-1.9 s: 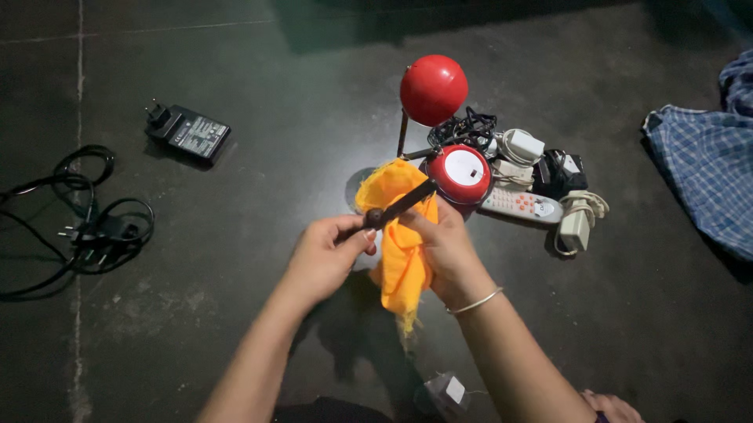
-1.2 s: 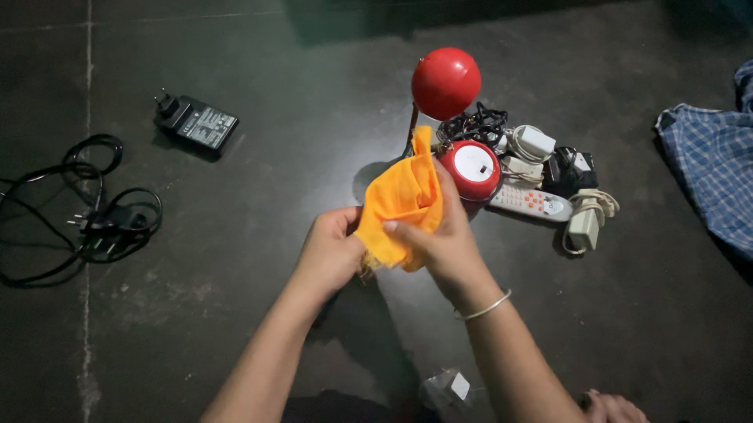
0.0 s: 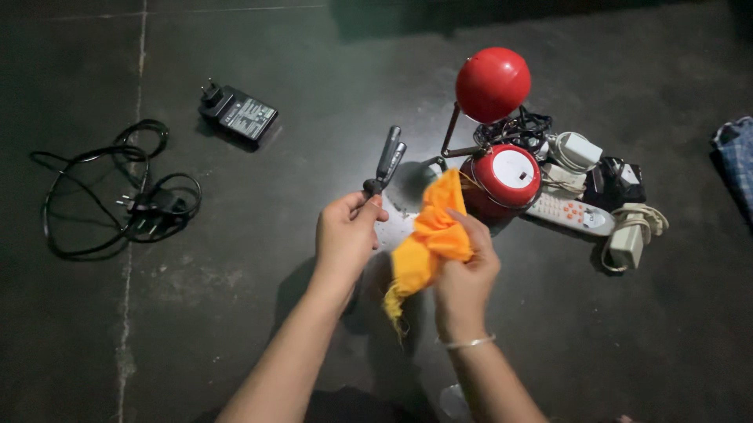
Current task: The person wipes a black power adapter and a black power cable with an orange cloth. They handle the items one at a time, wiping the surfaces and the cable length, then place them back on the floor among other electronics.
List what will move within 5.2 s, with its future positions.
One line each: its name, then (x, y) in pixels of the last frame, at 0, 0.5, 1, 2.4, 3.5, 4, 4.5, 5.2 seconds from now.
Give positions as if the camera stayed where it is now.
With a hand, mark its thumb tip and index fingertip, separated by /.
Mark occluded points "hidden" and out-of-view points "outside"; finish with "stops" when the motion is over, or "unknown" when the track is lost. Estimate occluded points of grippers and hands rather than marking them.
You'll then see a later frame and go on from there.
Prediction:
orange cloth: (431, 239) (398, 227) (462, 213) (440, 213) (479, 212) (455, 211) (465, 222) (464, 218)
thick black cable with clip-like end: (378, 182) (386, 178) (403, 193) (404, 195) (442, 220) (430, 214) (443, 223) (433, 222)
left hand: (378, 199)/(384, 207) (381, 205)/(391, 213) (399, 209)/(402, 226) (405, 209)/(407, 207) (424, 237)/(428, 240) (416, 229)/(418, 232) (421, 242)/(427, 243) (412, 243)/(418, 246)
right hand: (440, 242)/(445, 212) (419, 241)/(412, 210) (474, 207)/(477, 182) (443, 240)/(440, 208) (459, 209)/(455, 209) (471, 211)/(462, 196) (461, 222)/(460, 194) (476, 197)/(461, 199)

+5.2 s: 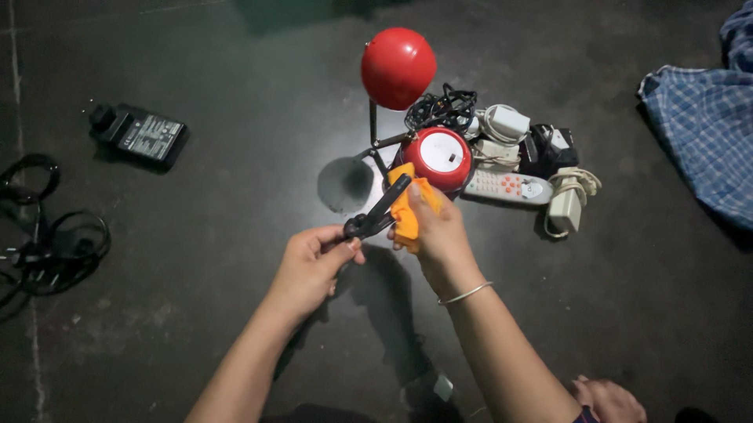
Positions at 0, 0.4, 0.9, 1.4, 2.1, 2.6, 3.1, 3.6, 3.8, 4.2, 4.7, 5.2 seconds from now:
orange cloth: (407, 208) (490, 195) (492, 214) (490, 218) (448, 223) (284, 192) (185, 155) (333, 232) (350, 245) (399, 193) (325, 177) (329, 197)
black power adapter (battery charger): (144, 135) (144, 135) (144, 135) (144, 135) (144, 135) (144, 135) (149, 129) (293, 190) (305, 196) (297, 243) (295, 224) (286, 212)
thick black cable with clip-like end: (362, 224) (365, 218) (516, 179) (561, 158) (495, 134) stops
left hand: (356, 244)/(363, 245) (352, 245)/(355, 239) (453, 207)/(452, 187) (512, 157)/(520, 137) (270, 217)/(239, 165) (129, 209)/(46, 187) (113, 199)/(22, 182) (287, 199)/(231, 185) (308, 184)/(284, 179) (299, 215)/(294, 204) (304, 196)/(297, 186) (279, 186)/(281, 177)
right hand: (415, 185)/(403, 189) (502, 180)/(486, 180) (502, 195)/(484, 199) (501, 197)/(486, 206) (452, 212)/(453, 223) (276, 188)/(290, 176) (176, 171)/(187, 122) (322, 225)/(316, 199) (338, 238)/(331, 204) (406, 167)/(398, 156) (340, 154)/(318, 160) (324, 192)/(311, 183)

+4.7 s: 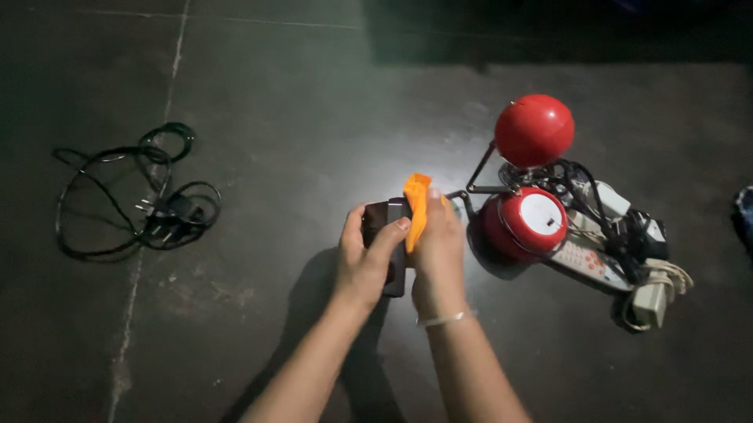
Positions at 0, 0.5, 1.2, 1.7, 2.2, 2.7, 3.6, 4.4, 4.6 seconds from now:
orange cloth: (416, 209) (413, 226) (366, 223) (398, 251) (426, 297) (447, 239) (389, 238) (389, 219) (380, 224)
black power adapter (battery charger): (388, 244) (384, 233) (338, 219) (372, 230) (427, 240) (395, 242) (392, 222) (373, 244) (401, 219)
left hand: (400, 222)/(389, 211) (383, 209)/(378, 200) (325, 197)/(346, 205) (361, 205)/(333, 210) (436, 264)/(397, 189) (411, 274)/(373, 216) (385, 252)/(372, 219) (378, 272)/(361, 225) (382, 256)/(367, 220)
right hand: (437, 193)/(412, 193) (411, 221)/(398, 211) (371, 220)/(361, 210) (417, 231)/(389, 224) (453, 242)/(435, 248) (477, 226)/(458, 219) (382, 264)/(383, 240) (391, 227)/(391, 215) (381, 240)/(383, 227)

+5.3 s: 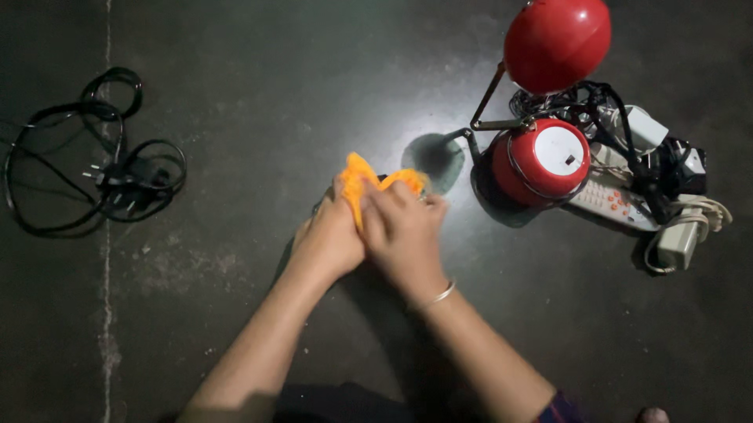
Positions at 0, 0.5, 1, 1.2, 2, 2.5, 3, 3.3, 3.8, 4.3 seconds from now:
orange cloth: (367, 184) (399, 177) (397, 167) (399, 174) (425, 230) (426, 222) (447, 224) (464, 179) (417, 183) (423, 218)
black power adapter (battery charger): (381, 179) (374, 206) (377, 204) (381, 205) (388, 212) (403, 212) (395, 205) (392, 209) (399, 209) (387, 207)
left hand: (374, 209)/(347, 171) (378, 242)/(354, 184) (383, 241)/(358, 180) (383, 242)/(360, 181) (398, 250)/(375, 179) (402, 251)/(385, 146) (398, 243)/(367, 176) (383, 242)/(367, 185) (420, 243)/(381, 160) (408, 233)/(376, 170)
right hand: (371, 205)/(371, 191) (399, 198)/(402, 190) (404, 194)/(397, 172) (408, 184)/(408, 170) (436, 218)/(429, 212) (410, 219)/(404, 197) (473, 196)/(453, 194) (465, 173)/(469, 156) (415, 178)/(419, 190) (414, 195)/(413, 198)

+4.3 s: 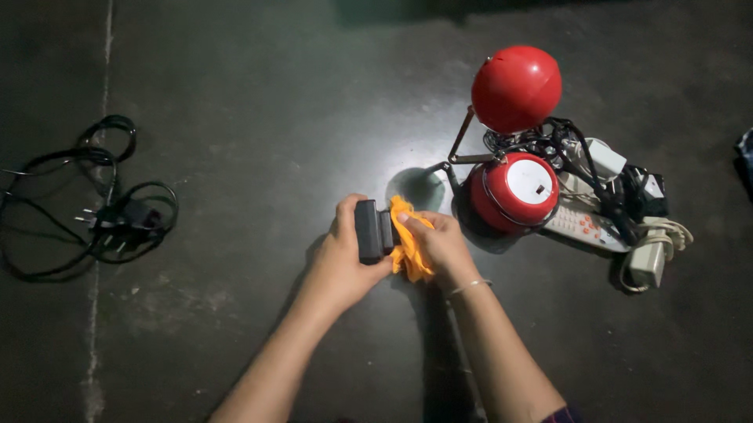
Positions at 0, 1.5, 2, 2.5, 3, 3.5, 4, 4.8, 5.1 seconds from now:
orange cloth: (408, 240) (423, 259) (433, 280) (371, 206) (432, 180) (322, 227) (360, 200) (367, 184) (343, 198)
black power adapter (battery charger): (372, 231) (393, 243) (375, 232) (370, 268) (388, 241) (371, 212) (329, 192) (343, 209) (326, 189)
left hand: (393, 256)/(360, 197) (404, 278)/(389, 204) (404, 264)/(376, 202) (340, 214)/(349, 189) (350, 201)/(388, 205) (318, 202)/(350, 187) (327, 203)/(346, 193) (320, 201)/(348, 179) (313, 198)/(345, 184)
right hand: (398, 219)/(398, 221) (416, 243)/(403, 231) (429, 262)/(416, 252) (392, 206)/(381, 168) (422, 186)/(414, 197) (322, 286)/(321, 234) (364, 219)/(364, 192) (372, 189)/(375, 167) (344, 221)/(358, 181)

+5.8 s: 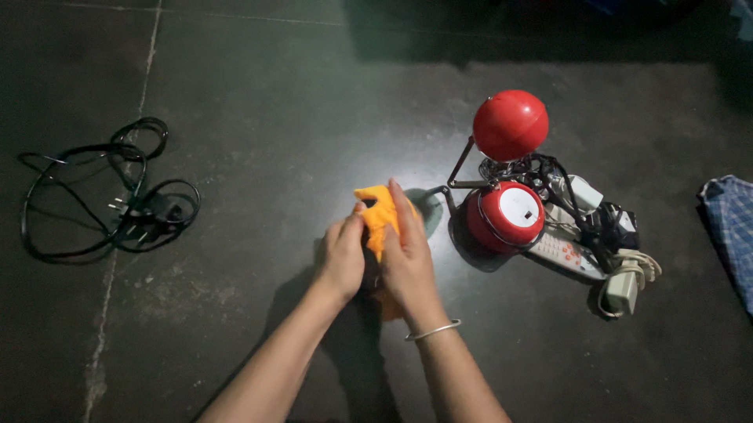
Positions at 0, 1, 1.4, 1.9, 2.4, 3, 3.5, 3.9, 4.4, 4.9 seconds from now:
orange cloth: (381, 217) (362, 259) (413, 282) (405, 285) (393, 249) (440, 259) (386, 249) (368, 259) (367, 255) (371, 277)
black power adapter (battery charger): (368, 249) (349, 219) (366, 215) (368, 223) (366, 217) (364, 246) (338, 233) (333, 219) (337, 224) (315, 218)
left hand: (357, 208)/(383, 220) (333, 197)/(361, 201) (326, 188)/(342, 174) (349, 193)/(344, 179) (385, 230)/(367, 197) (334, 221)/(364, 191) (304, 216)/(327, 196) (296, 200)/(337, 208) (312, 209)/(351, 215) (276, 192)/(279, 211)
right hand: (387, 227)/(386, 185) (375, 268)/(376, 230) (438, 254)/(435, 239) (425, 279)/(426, 262) (419, 216)/(408, 210) (480, 240)/(457, 229) (345, 284)/(378, 243) (373, 270)/(387, 233) (401, 209)/(377, 215) (385, 264)/(393, 240)

